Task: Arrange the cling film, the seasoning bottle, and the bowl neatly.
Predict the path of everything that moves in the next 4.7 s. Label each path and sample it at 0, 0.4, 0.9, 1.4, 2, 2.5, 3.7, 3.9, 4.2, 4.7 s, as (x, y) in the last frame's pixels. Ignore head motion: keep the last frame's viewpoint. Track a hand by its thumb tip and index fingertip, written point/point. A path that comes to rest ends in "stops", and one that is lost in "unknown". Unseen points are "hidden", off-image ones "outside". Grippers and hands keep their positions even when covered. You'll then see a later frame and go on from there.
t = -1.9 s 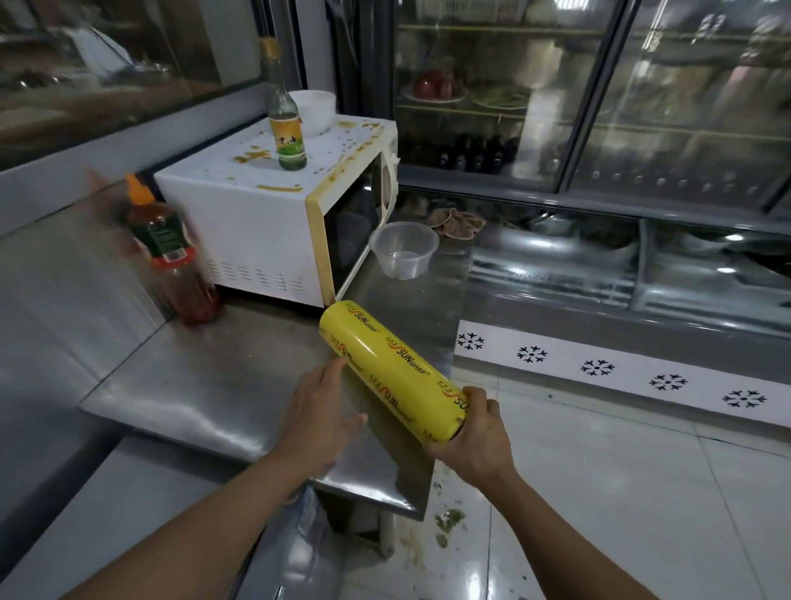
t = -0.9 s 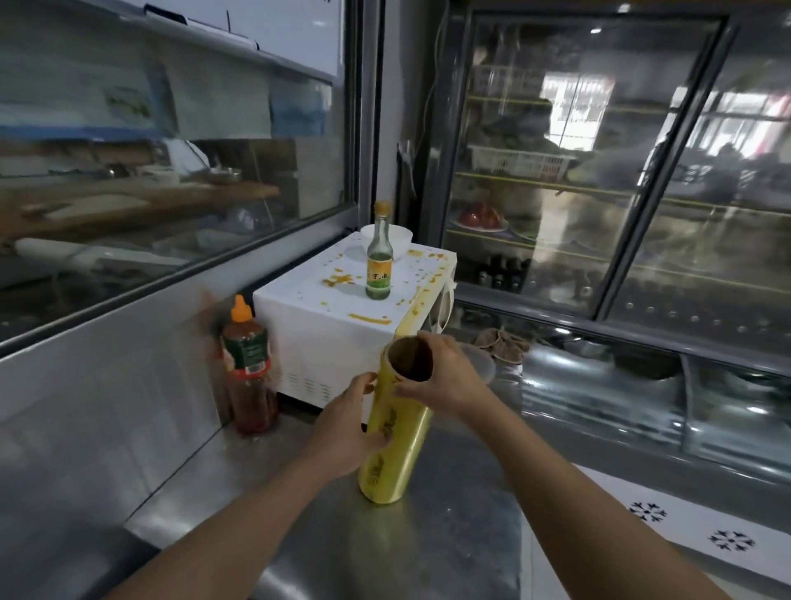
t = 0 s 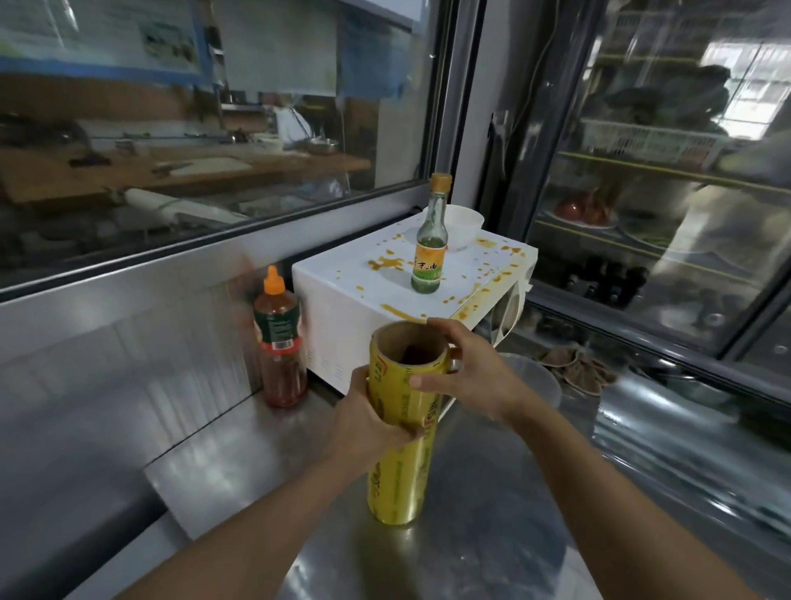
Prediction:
yellow cling film roll: (404, 424) (312, 381) (215, 352) (215, 349) (232, 348) (231, 352) (225, 340) stops
green glass seasoning bottle: (430, 247) (430, 247) (430, 247) (430, 247) (430, 247) (430, 247) (431, 244) (429, 245) (427, 248) (343, 288)
left hand: (425, 433)/(386, 377) (336, 387)/(298, 334) (245, 352)/(200, 313) (245, 354)/(203, 321) (253, 380)/(216, 367) (248, 389)/(214, 365) (448, 260)/(412, 227) (451, 254)/(421, 230) (447, 253)/(421, 235) (368, 295)/(339, 273)
right hand: (406, 380)/(423, 319) (313, 333)/(336, 276) (215, 312)/(232, 264) (212, 305)/(233, 267) (243, 315)/(248, 293) (244, 350)/(259, 309) (452, 293)/(480, 259) (453, 292)/(476, 258) (450, 294)/(472, 260) (385, 309)/(412, 267)

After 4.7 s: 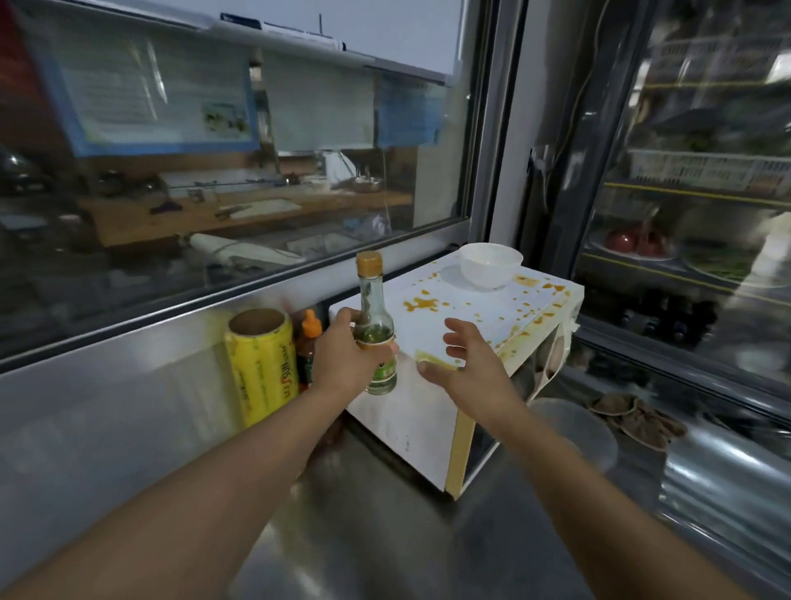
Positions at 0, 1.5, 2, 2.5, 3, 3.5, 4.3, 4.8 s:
green glass seasoning bottle: (374, 334) (232, 446) (232, 444) (233, 455) stops
left hand: (398, 342)/(371, 320) (251, 459)/(229, 441) (251, 474)/(223, 452) (274, 506)/(252, 462) (430, 538)/(405, 475) (659, 569)/(592, 502) (694, 410)/(636, 380) (618, 321)/(582, 302)
right hand: (415, 358)/(444, 313) (296, 460)/(318, 422) (304, 472)/(333, 429) (326, 501)/(371, 440) (503, 574)/(549, 495) outside (785, 439)/(767, 389) (661, 318)/(645, 286)

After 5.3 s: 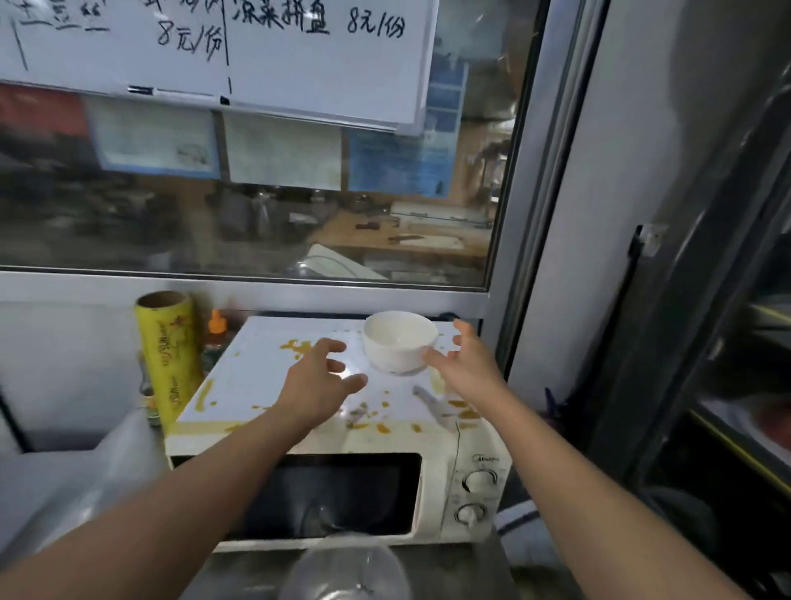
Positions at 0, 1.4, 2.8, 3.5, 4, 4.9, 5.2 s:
white bowl: (399, 341) (377, 443) outside outside outside outside outside
clear plastic bowl: (346, 574) (346, 574) (346, 574) outside outside outside outside
left hand: (366, 370)/(346, 343) (273, 492)/(260, 445) outside/(267, 587) outside outside outside outside
right hand: (419, 344)/(453, 316) (424, 452)/(425, 397) (386, 598)/(406, 552) outside/(356, 595) outside outside outside/(56, 486)

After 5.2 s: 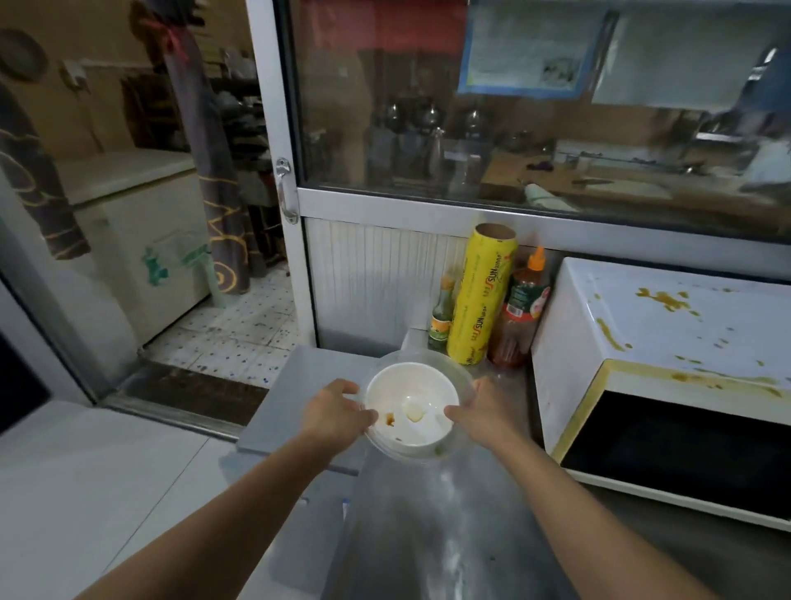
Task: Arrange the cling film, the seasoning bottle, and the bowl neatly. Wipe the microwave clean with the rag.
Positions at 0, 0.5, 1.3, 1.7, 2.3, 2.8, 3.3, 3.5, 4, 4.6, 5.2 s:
white bowl: (412, 406) (425, 372) (428, 366) (423, 352) stops
clear plastic bowl: (417, 409) (428, 374) (431, 370) (427, 357) (421, 363) stops
left hand: (379, 414)/(360, 389) (398, 359)/(391, 346) (400, 347)/(399, 337) (410, 343)/(409, 320) (553, 503)/(548, 459) outside outside outside outside outside outside
right hand: (442, 407)/(462, 391) (447, 369)/(473, 362) (440, 361)/(466, 359) (449, 373)/(495, 371) (621, 566)/(674, 555) outside outside outside outside outside outside

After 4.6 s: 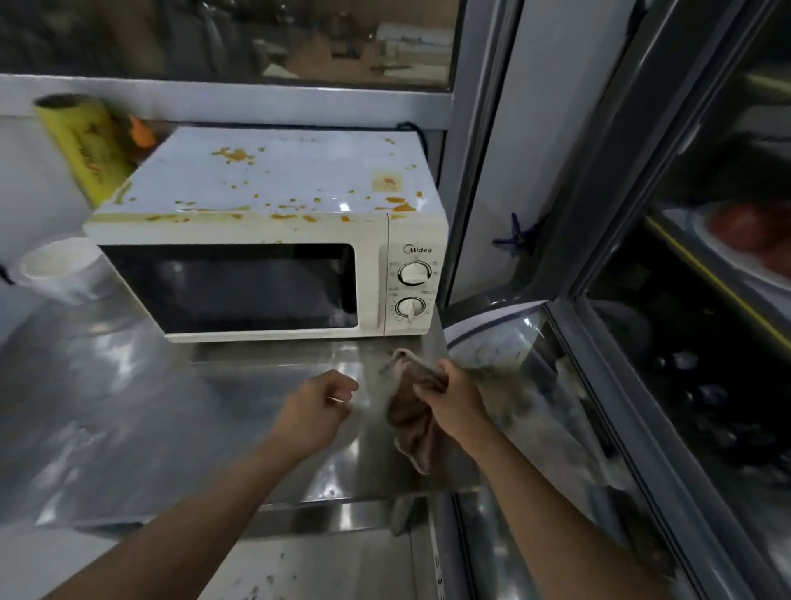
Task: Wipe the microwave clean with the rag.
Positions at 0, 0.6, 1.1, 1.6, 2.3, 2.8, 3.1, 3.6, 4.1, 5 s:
brown rag: (415, 411) (341, 336) (290, 357) (229, 300) (209, 274) (147, 265) (176, 253) (389, 196) (373, 210) (292, 211)
left hand: (343, 404)/(354, 390) (297, 316)/(275, 329) (188, 267)/(211, 287) (70, 280)/(63, 243) (70, 218)/(54, 252) (157, 216)/(150, 182) (137, 174)/(160, 147) (252, 187)/(258, 157) (277, 236)/(275, 181) (270, 237)/(259, 171)
right hand: (414, 385)/(421, 375) (350, 287)/(335, 271) (390, 204)/(358, 213) (359, 162)/(345, 165) (330, 211)/(355, 221) (171, 186)/(70, 171) (168, 221)/(202, 156) (414, 166)/(396, 147) (380, 198)/(376, 178) (296, 214)/(294, 189)

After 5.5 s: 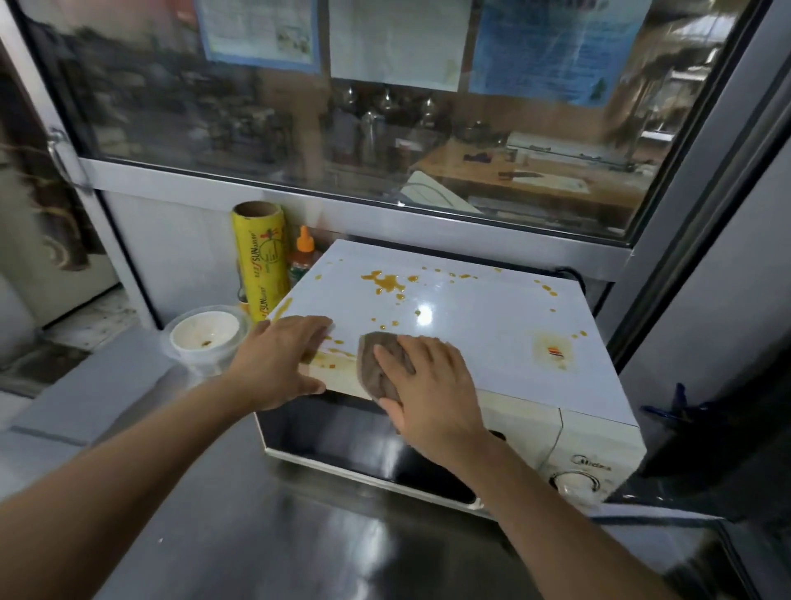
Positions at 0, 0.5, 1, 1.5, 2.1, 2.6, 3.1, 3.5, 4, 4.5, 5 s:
brown rag: (379, 364) (348, 354) (290, 306) (316, 290) (372, 266) (372, 315) (413, 278) (457, 275) (527, 323) (544, 347) (486, 362)
left hand: (328, 385)/(329, 313) (267, 372)/(268, 292) (253, 358)/(257, 290) (297, 317)/(297, 273) (315, 305)/(315, 266) (335, 299)/(342, 279) (383, 287)/(384, 270) (395, 292)/(403, 272) (472, 306)/(479, 283) (471, 318)/(479, 299) (425, 335)/(434, 318)
right hand: (386, 401)/(387, 354) (344, 376)/(356, 334) (284, 304)/(291, 285) (318, 285)/(315, 271) (373, 261)/(376, 246) (376, 315)/(371, 290) (418, 278)/(413, 264) (463, 270)/(460, 261) (535, 327)/(522, 304) (554, 352)/(536, 328) (497, 368)/(476, 336)

